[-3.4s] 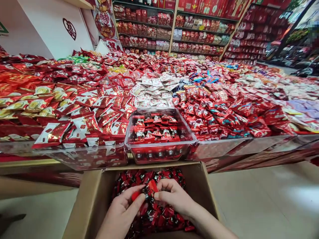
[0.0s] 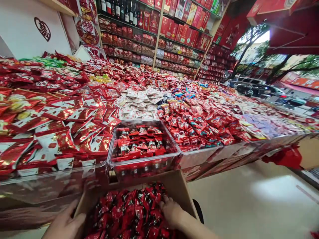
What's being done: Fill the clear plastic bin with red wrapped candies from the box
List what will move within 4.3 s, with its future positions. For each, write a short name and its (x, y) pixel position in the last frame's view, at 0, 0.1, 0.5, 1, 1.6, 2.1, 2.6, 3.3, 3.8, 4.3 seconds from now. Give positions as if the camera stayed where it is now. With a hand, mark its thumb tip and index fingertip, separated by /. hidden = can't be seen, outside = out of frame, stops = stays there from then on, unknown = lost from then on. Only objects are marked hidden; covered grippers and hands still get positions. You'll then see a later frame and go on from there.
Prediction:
red and black wrapped candy: hidden hidden hidden (174, 207) (149, 230) (162, 182) (174, 140) hidden hidden hidden
left hand: (83, 209)/(87, 201) (82, 211)/(89, 201) (69, 238)/(82, 203) (68, 238)/(79, 206) (145, 229)/(147, 228) unknown
right hand: (170, 231)/(162, 208) (171, 235)/(163, 213) outside/(172, 225) (176, 211)/(175, 216) (154, 222)/(156, 231) outside (179, 142)/(178, 143) (171, 137)/(170, 140) (164, 142)/(161, 143) (168, 149)/(162, 147)

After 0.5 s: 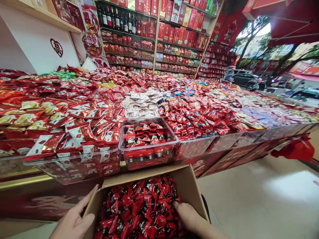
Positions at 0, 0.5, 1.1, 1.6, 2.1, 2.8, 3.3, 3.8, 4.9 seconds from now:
red and black wrapped candy: hidden (176, 189) (153, 200) (162, 162) (170, 128) hidden hidden hidden hidden
left hand: (92, 210)/(99, 186) (92, 208)/(98, 186) (151, 199)/(152, 200) unknown
right hand: (184, 224)/(176, 210) (177, 191)/(177, 197) (157, 192)/(159, 201) (154, 217)/(150, 209) (174, 129)/(173, 130) (169, 128)/(169, 131) (164, 134)/(161, 135) (168, 140)/(163, 139) (173, 213)/(164, 187)

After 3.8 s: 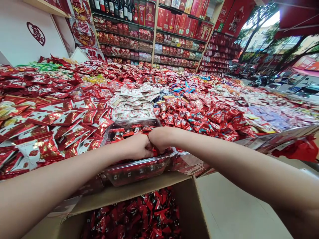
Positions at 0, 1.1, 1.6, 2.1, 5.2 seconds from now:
left hand: (153, 155)/(150, 157) (133, 168)/(143, 162) unknown
right hand: (163, 150)/(158, 148) (169, 236)/(159, 201) (169, 206)/(160, 202) outside (132, 228)/(128, 215)

